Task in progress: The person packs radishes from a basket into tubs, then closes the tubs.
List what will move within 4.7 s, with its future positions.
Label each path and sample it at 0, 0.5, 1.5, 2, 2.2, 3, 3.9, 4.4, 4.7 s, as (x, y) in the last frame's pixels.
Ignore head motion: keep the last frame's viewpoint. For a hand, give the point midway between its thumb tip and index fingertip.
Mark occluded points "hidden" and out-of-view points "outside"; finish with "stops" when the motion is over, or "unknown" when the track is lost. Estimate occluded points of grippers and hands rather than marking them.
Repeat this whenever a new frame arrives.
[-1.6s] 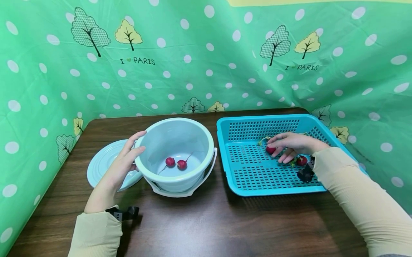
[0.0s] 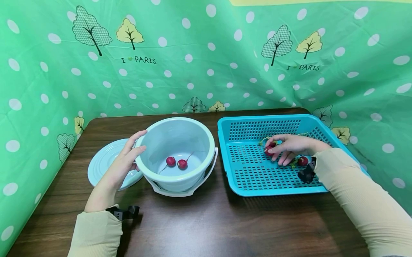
red radish with trimmed top: (270, 151) (269, 158) (267, 155) (266, 150) (266, 146) (261, 139) (249, 130) (238, 130) (231, 130)
right hand: (275, 150) (274, 157) (274, 156) (272, 150) (271, 149) (267, 140) (254, 131) (243, 131) (235, 131)

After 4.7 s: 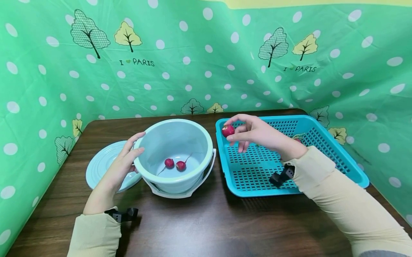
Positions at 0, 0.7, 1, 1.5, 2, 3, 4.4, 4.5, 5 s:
red radish with trimmed top: (229, 131) (207, 134) (197, 137) (192, 139) (188, 153) (191, 170) stops
right hand: (233, 132) (211, 135) (201, 139) (195, 142) (197, 141) (229, 124) (270, 125) (272, 126) (276, 132)

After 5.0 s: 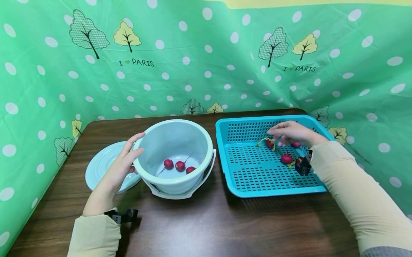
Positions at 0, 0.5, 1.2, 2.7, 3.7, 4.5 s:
red radish with long stems: (270, 143) (270, 143) (269, 144) (269, 144) (269, 143) (265, 134)
right hand: (276, 132) (274, 138) (273, 142) (277, 143) (276, 143) (272, 134)

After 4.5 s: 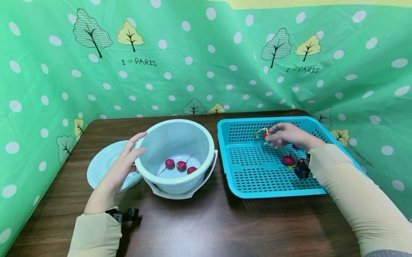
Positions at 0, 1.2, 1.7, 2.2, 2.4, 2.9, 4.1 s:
red radish with long stems: (267, 135) (262, 125) (256, 124) (252, 123) (248, 124) (236, 125) (212, 130)
right hand: (274, 135) (271, 124) (265, 123) (261, 123) (257, 123) (244, 124) (221, 130)

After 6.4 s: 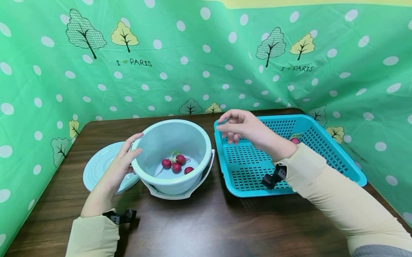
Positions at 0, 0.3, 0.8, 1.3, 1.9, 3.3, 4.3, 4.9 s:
right hand: (225, 125) (239, 122) (255, 120) (268, 116) (286, 114) (295, 127) (297, 136) (295, 141)

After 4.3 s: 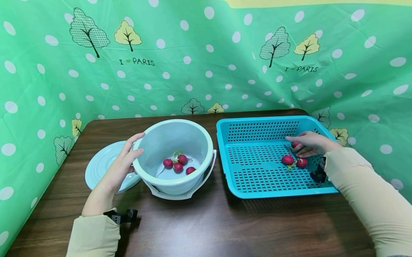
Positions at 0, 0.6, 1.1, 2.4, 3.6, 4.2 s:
red radish with curved stems: (296, 144) (296, 144) (293, 143) (265, 128) (237, 126) (224, 129)
right hand: (300, 137) (298, 142) (297, 142) (271, 124) (245, 123) (232, 125)

